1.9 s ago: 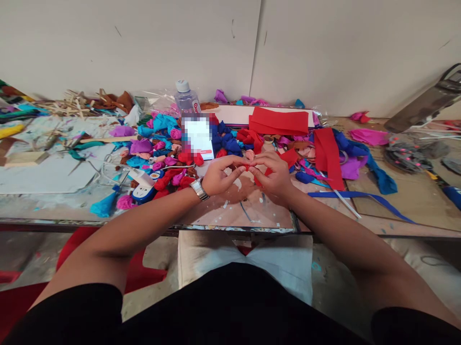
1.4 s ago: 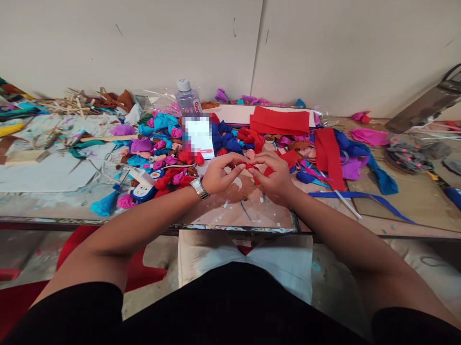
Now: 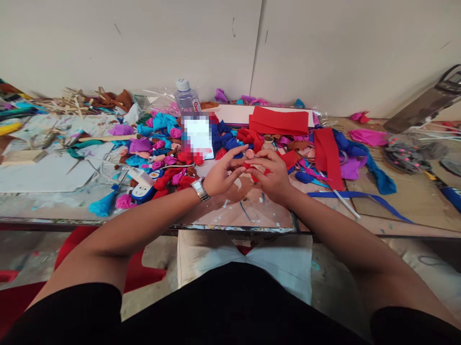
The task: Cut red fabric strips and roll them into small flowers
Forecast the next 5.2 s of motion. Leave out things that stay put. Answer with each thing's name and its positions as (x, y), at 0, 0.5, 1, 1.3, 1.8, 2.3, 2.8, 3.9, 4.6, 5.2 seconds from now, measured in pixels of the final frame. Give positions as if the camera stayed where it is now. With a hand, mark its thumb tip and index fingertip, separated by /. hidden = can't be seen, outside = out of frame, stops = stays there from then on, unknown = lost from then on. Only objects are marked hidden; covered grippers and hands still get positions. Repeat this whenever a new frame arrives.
red fabric strip: (266, 171) (266, 171) (265, 171) (265, 169) (262, 167) (261, 167) (260, 168) (260, 167) stops
left hand: (247, 171)/(248, 146) (249, 170)/(248, 167) (249, 169)/(246, 166) (246, 166)/(246, 159) (247, 168)/(248, 161) (248, 170)/(249, 165) (248, 171)/(251, 164) stops

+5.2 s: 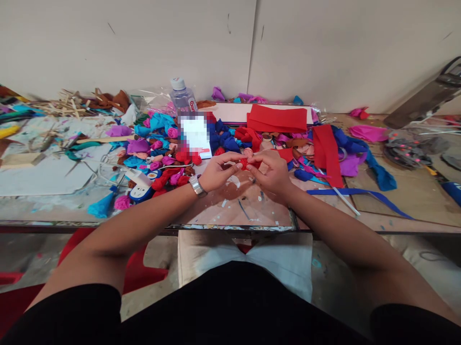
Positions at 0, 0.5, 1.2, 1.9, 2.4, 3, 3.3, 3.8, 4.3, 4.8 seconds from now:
red fabric strip: (254, 165) (251, 165) (246, 165) stops

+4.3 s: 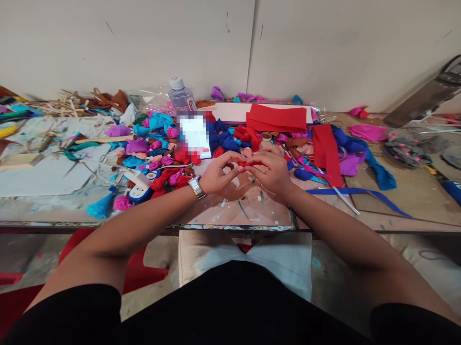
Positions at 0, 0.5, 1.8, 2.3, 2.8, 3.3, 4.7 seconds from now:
red fabric strip: (243, 165) (243, 165) (247, 163) (252, 163) (253, 164) (253, 165) (249, 163)

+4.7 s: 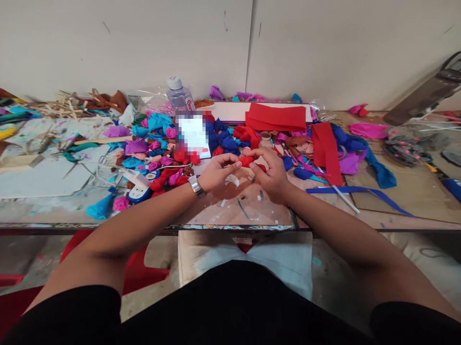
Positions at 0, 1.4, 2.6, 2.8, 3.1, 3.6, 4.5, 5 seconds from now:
red fabric strip: (248, 162) (246, 165) (245, 165) (244, 165) (244, 166) (243, 167) stops
left hand: (244, 164)/(240, 166) (242, 166)/(244, 159) (244, 167)/(243, 160) (241, 164)/(241, 156) (242, 166)/(243, 155) (244, 169)/(244, 157) (240, 164)/(241, 150) (241, 167)/(242, 151)
right hand: (250, 164)/(246, 157) (246, 165)/(248, 165) (244, 167)/(247, 166) (246, 165)/(247, 164) (246, 164)/(247, 166) (244, 166)/(248, 167) (245, 165)/(243, 165) (246, 167)/(244, 168)

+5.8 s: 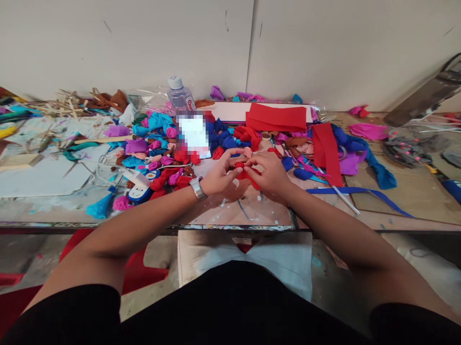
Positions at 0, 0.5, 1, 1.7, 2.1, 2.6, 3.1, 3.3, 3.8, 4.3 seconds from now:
left hand: (245, 171)/(246, 153) (243, 171)/(247, 149) (244, 166)/(240, 157) (240, 160)/(239, 164) (245, 163)/(239, 168) (246, 167)/(241, 159) (242, 163)/(241, 158) (244, 166)/(242, 159) (242, 165)/(243, 158) (245, 169)/(245, 158)
right hand: (245, 168)/(247, 170) (242, 170)/(236, 163) (245, 165)/(244, 162) (246, 164)/(247, 157) (249, 162)/(249, 156) (242, 169)/(242, 164) (244, 165)/(247, 164) (245, 165)/(248, 166) stops

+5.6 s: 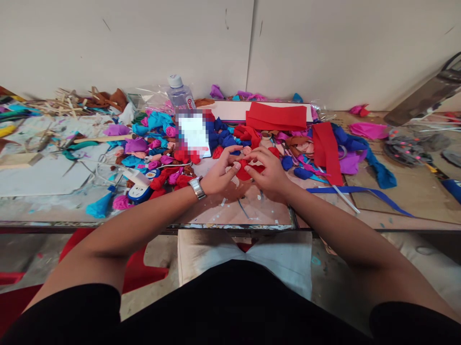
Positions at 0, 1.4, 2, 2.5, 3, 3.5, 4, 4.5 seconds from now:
red fabric strip: (244, 170) (245, 167) (245, 169) (246, 170) (248, 167) (251, 157) (250, 167) (250, 170)
left hand: (242, 167)/(244, 149) (241, 162)/(242, 156) (241, 161)/(243, 159) (243, 164)/(244, 159) (239, 161)/(237, 156) (237, 159)/(236, 153) (240, 162)/(241, 159) (242, 166)/(244, 162)
right hand: (245, 167)/(243, 162) (244, 167)/(246, 162) (246, 166)/(246, 166) (246, 165)/(248, 167) (244, 168)/(246, 165) (249, 158)/(246, 156) (247, 165)/(247, 157) (246, 164)/(246, 164)

